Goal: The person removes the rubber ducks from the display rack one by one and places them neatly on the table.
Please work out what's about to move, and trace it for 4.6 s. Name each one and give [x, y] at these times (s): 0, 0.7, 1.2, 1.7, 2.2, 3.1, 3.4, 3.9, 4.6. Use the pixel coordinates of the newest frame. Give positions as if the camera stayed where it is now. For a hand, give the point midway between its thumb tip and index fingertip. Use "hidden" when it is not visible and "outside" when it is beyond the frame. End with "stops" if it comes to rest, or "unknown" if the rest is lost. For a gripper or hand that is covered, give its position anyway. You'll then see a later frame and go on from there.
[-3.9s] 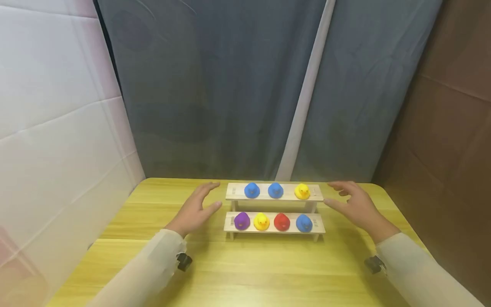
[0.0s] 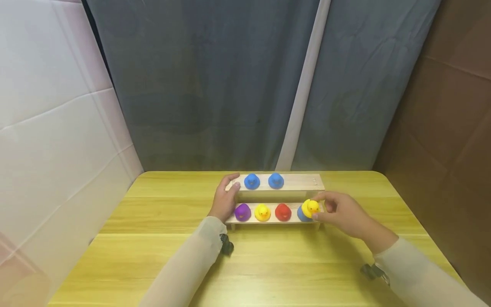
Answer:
yellow rubber duck: [310, 208] [314, 228] [312, 233] [311, 239] stops
right hand: [301, 209] [304, 228] [301, 233] [299, 238] [298, 239] [298, 231] [296, 213] [284, 191] [272, 181]

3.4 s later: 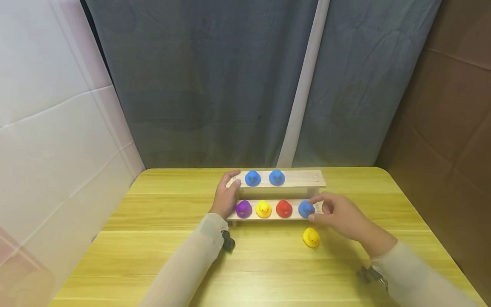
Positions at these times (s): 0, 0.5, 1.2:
right hand: [297, 210] [285, 188] [273, 178]

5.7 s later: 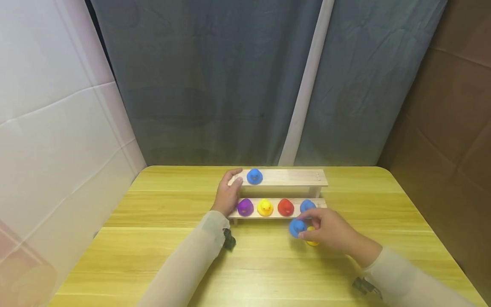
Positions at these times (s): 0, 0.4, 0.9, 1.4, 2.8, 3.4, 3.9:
blue rubber duck: [298, 228] [296, 233] [296, 237] stops
right hand: [286, 227] [285, 232] [283, 236] [282, 238] [285, 224] [305, 177] [307, 170]

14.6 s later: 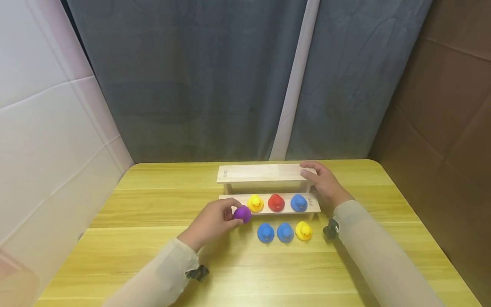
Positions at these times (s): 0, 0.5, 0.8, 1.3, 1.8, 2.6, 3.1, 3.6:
purple rubber duck: [242, 214] [246, 222] [246, 225] [247, 231] stops
left hand: [232, 217] [236, 224] [237, 227] [238, 233] [238, 234] [237, 233] [238, 215] [243, 205]

